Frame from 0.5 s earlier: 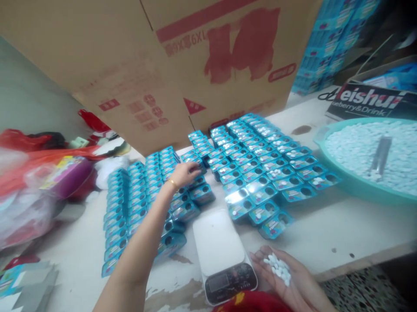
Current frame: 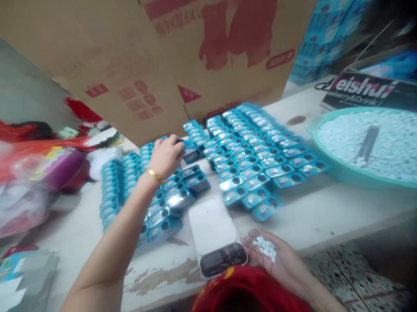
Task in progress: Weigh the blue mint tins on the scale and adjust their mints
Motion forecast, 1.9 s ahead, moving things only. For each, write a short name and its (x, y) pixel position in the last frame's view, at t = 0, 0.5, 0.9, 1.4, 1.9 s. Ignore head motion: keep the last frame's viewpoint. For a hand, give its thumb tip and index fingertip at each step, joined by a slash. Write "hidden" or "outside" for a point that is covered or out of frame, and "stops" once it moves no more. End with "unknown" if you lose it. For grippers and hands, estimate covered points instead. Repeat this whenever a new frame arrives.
blue mint tin: (187, 146) (211, 216) (206, 219) stops
handful of white mints: (265, 248) (268, 265) (292, 277) outside outside
left hand: (185, 152)/(184, 153) (212, 224)/(212, 215) (216, 284)/(219, 277) outside/(261, 311) (273, 270)/(273, 268)
right hand: (255, 233)/(252, 234) (259, 248)/(252, 248) (281, 260)/(275, 260) (303, 299)/(302, 304) (312, 310)/outside

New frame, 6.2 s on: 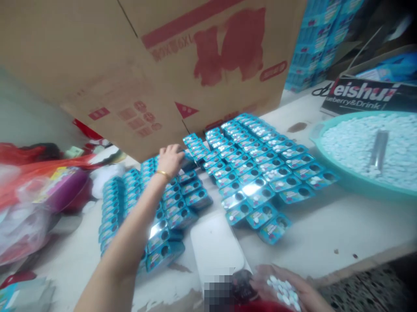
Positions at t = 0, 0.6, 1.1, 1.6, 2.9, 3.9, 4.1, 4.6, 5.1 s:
blue mint tin: (182, 157) (215, 245) (209, 248) stops
handful of white mints: (284, 292) outside outside outside outside outside (254, 291) (275, 307) outside
left hand: (185, 161)/(185, 161) (218, 253)/(212, 253) outside outside/(294, 311) outside/(279, 297) (255, 308)/(258, 305) (227, 272)/(230, 277) (260, 305)/(263, 293) outside
right hand: (269, 269)/(261, 271) (277, 297)/(265, 298) (284, 295)/(280, 297) (276, 297)/(261, 286) (269, 283)/(261, 281) (256, 277)/(247, 277) (246, 263)/(232, 263) (260, 272)/(249, 266) (282, 303)/(276, 300)

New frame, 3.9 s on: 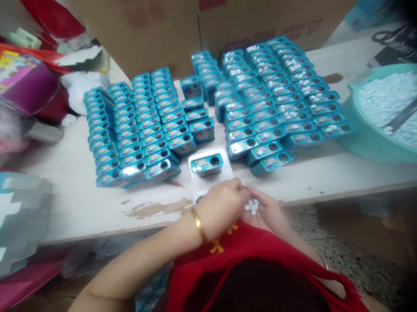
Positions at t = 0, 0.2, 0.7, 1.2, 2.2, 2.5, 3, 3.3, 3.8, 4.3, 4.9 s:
handful of white mints: (252, 206) (244, 192) (257, 203) (268, 222) (263, 208) (260, 206) (252, 203) (245, 195) (243, 198) (244, 187) hidden
left hand: (241, 202)/(243, 201) (228, 174)/(229, 179) (248, 199)/(251, 195) (261, 217)/(260, 210) (181, 180)/(185, 171) (187, 180)/(191, 170) (205, 184)/(206, 166) (220, 180)/(227, 165) (232, 197)/(237, 194) (212, 163)/(214, 162) (181, 176)/(184, 169)
right hand: (244, 188)/(240, 184) (241, 176)/(231, 171) (249, 184)/(243, 178) (259, 204)/(255, 202) (255, 194)/(250, 189) (254, 197)/(253, 193) (248, 196)/(239, 190) (242, 186)/(233, 180) (235, 185)/(227, 178) (238, 176)/(230, 170) (251, 185)/(246, 180)

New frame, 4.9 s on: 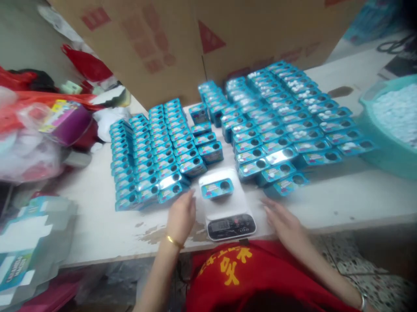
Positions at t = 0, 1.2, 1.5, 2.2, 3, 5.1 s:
blue mint tin: (217, 189) (223, 190) (197, 119) stops
blue mint tin: (199, 114) (199, 114) (199, 114) (199, 114) (199, 114) (189, 94)
handful of white mints: hidden hidden hidden (265, 223) (267, 227) (276, 218)
left hand: (193, 199)/(195, 191) (197, 194)/(197, 183) (200, 186)/(202, 180) (191, 190)/(190, 189) (198, 190)/(196, 183) (189, 97)/(189, 89)
right hand: (265, 209)/(260, 201) (224, 188)/(220, 181) (250, 192)/(247, 192) (256, 208)/(250, 212) (260, 213)/(254, 216) (271, 202)/(269, 213)

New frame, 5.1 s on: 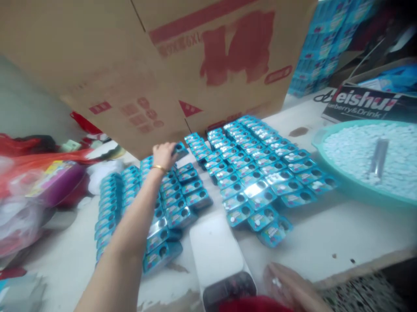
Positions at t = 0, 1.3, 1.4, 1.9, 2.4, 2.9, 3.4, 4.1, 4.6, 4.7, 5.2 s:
blue mint tin: (178, 151) (213, 252) (213, 252) (213, 252) (213, 252) (211, 245) (180, 159) (185, 161) stops
blue mint tin: (276, 231) (276, 231) (276, 231) (276, 231) (276, 231) (276, 231) (276, 231) (279, 221) (249, 248) (220, 251) (213, 257)
handful of white mints: (276, 283) hidden hidden hidden (260, 292) (270, 286) (287, 287) (290, 294) outside outside outside
left hand: (177, 154)/(177, 146) outside outside/(289, 311) (280, 311)/(279, 305) (247, 287)/(251, 281) (217, 255)/(213, 234) (182, 160)/(180, 153) (288, 246)/(288, 234) (256, 273)/(250, 268) (229, 265)/(224, 252) outside/(265, 302)
right hand: (267, 261)/(269, 275) (287, 296)/(264, 290) (284, 294)/(262, 288) (268, 288)/(264, 284) (258, 275)/(250, 270) (267, 269)/(260, 268) (283, 270)/(274, 271) (285, 276)/(278, 279) (298, 300)/(289, 297) (294, 305)/(286, 302) (282, 294)/(268, 296)

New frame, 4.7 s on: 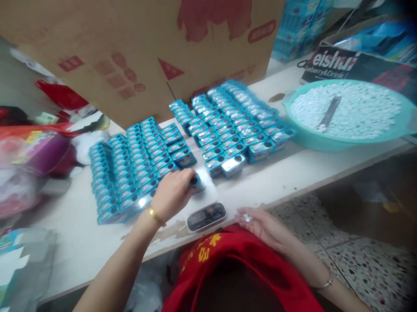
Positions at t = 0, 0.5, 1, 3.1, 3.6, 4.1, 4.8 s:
handful of white mints: (248, 218) (235, 215) hidden hidden hidden hidden hidden
pinch of white mints: hidden hidden hidden hidden (337, 122) (345, 111) (190, 182)
left hand: (199, 188)/(196, 181) (220, 212)/(222, 204) (240, 222)/(242, 215) unknown
right hand: (244, 210)/(240, 211) (237, 204)/(228, 207) (241, 203)/(226, 205) (327, 120)/(332, 124) (329, 121)/(332, 123) (334, 109)/(333, 109) (192, 183)/(186, 187)

